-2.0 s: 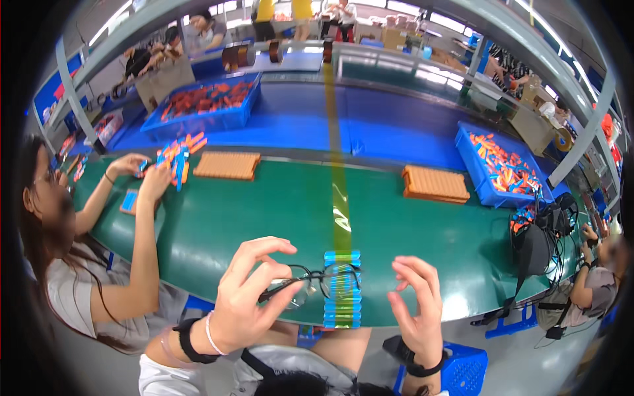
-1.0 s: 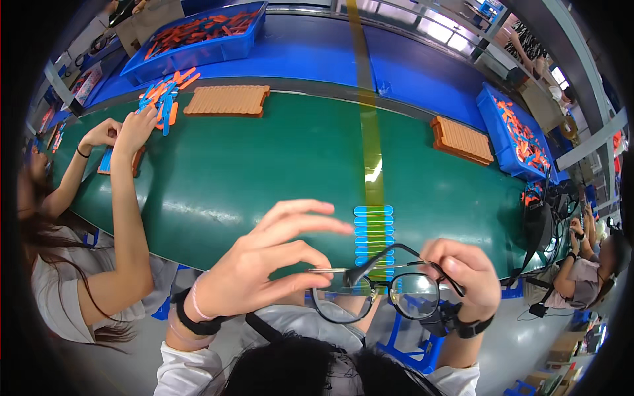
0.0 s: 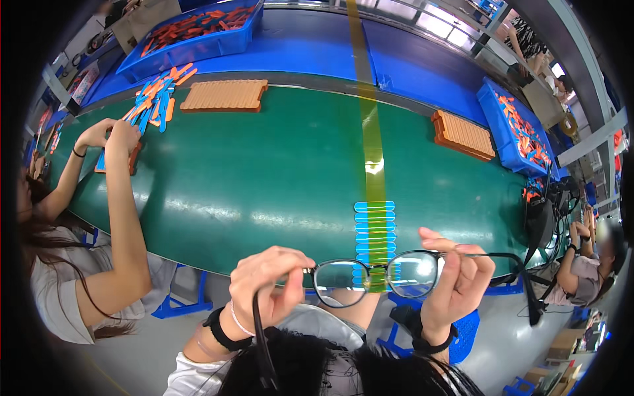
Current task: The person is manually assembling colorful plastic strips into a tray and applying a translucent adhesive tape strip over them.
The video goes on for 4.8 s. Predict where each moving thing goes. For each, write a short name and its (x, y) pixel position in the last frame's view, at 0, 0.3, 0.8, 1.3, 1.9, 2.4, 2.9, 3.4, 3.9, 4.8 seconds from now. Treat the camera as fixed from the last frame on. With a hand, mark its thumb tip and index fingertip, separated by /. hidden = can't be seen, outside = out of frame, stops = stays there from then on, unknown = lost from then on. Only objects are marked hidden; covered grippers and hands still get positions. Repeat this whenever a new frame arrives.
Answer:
black-framed eyeglasses: (377, 275) (407, 277) (417, 289) (414, 291) (419, 281) (407, 270) (431, 297) (446, 350) (461, 357) outside
left hand: (295, 264)/(296, 255) (322, 291)/(328, 243) (339, 290)/(361, 271) (340, 287)/(354, 282) (330, 284)/(323, 240) (328, 263)/(326, 254) (262, 273)/(229, 272) (234, 367)/(211, 349) (202, 385)/(199, 376) unknown
right hand: (451, 252)/(458, 238) (493, 273)/(505, 250) (499, 305)/(518, 296) (498, 301)/(517, 299) (499, 299)/(517, 291) (490, 268)/(499, 256) (528, 281)/(547, 271) (555, 339)/(557, 317) (556, 344)/(574, 320) unknown

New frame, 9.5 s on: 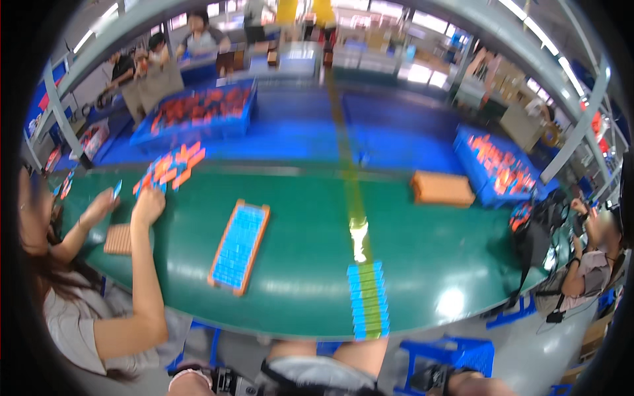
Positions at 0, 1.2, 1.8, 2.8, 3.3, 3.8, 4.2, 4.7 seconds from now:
yellow translucent tape with blue strips: (369, 299) (353, 303) (348, 306) (338, 333) (342, 327) (344, 317) (343, 315) (335, 302)
orange grooved tray: (239, 247) (246, 250) (302, 270) (331, 295) (340, 287) stops
right hand: outside (357, 270)/(357, 277) (356, 262)/(347, 263) (349, 352)/(358, 339) (354, 344)/(369, 342) (353, 341)/(369, 342) (358, 343)/(370, 343) (342, 322)/(364, 318)

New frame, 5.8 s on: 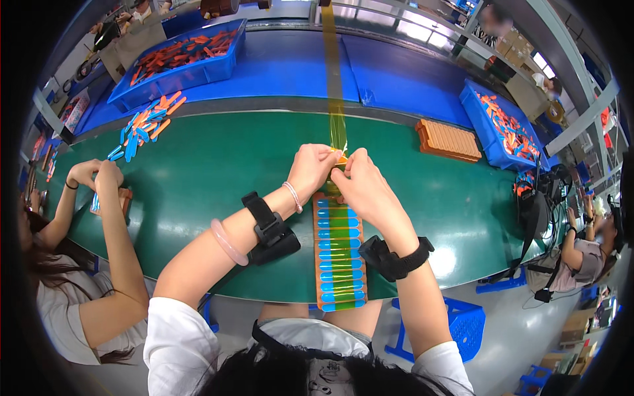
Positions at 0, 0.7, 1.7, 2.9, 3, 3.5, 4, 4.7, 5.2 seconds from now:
yellow translucent tape with blue strips: (340, 252) (351, 246) (342, 253) (331, 256) (332, 257) (326, 285) (330, 275) (331, 284) (329, 286)
orange grooved tray: (340, 251) (340, 251) (255, 150) (229, 127) stops
left hand: (338, 153)/(339, 159) (341, 103)/(357, 112) (235, 161)/(257, 133) (328, 198)/(331, 204) (328, 197)/(330, 202) (324, 266)/(323, 267) (325, 271)/(320, 268) (329, 278)/(323, 271) (325, 269)/(320, 265)
right hand: (335, 168)/(355, 173) (363, 179)/(348, 187) (347, 202)/(336, 206) (340, 197)/(339, 209) (340, 196)/(337, 208) (341, 271)/(335, 270) unknown

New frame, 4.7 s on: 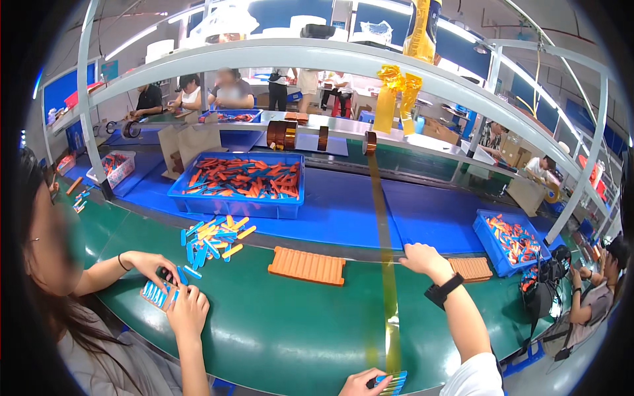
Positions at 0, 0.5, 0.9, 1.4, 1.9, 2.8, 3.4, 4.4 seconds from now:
yellow translucent tape with blue strips: (392, 383) (390, 385) (380, 384) (375, 382) (376, 382) (372, 384) (368, 385) (382, 382)
left hand: (392, 379)/(385, 376) (388, 374)/(383, 372) (379, 368)/(376, 365) (367, 370)/(369, 365) (374, 368)/(372, 365) (365, 373)/(364, 371) (359, 372)/(358, 373) (375, 373)/(375, 370)
right hand: (401, 262)/(409, 252) (397, 303)/(408, 274) unknown

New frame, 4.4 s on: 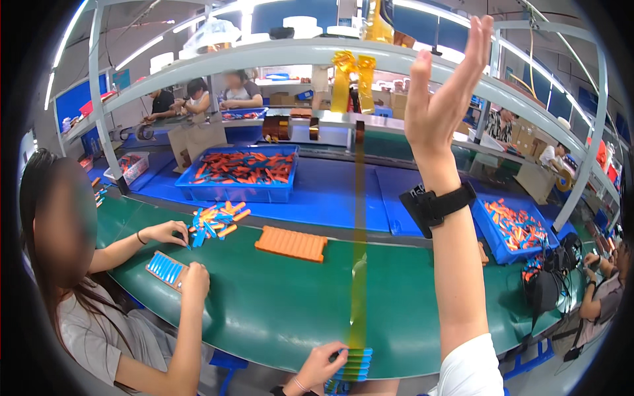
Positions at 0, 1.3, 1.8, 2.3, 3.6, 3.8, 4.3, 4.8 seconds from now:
yellow translucent tape with blue strips: (355, 363) (363, 357) (364, 358) (359, 365) (362, 364) (362, 362) (365, 354) (362, 358)
right hand: (421, 51)/(473, 18) (360, 61)/(390, 21) (346, 201)/(350, 186) (382, 95)/(372, 104) (366, 113)/(365, 119) stops

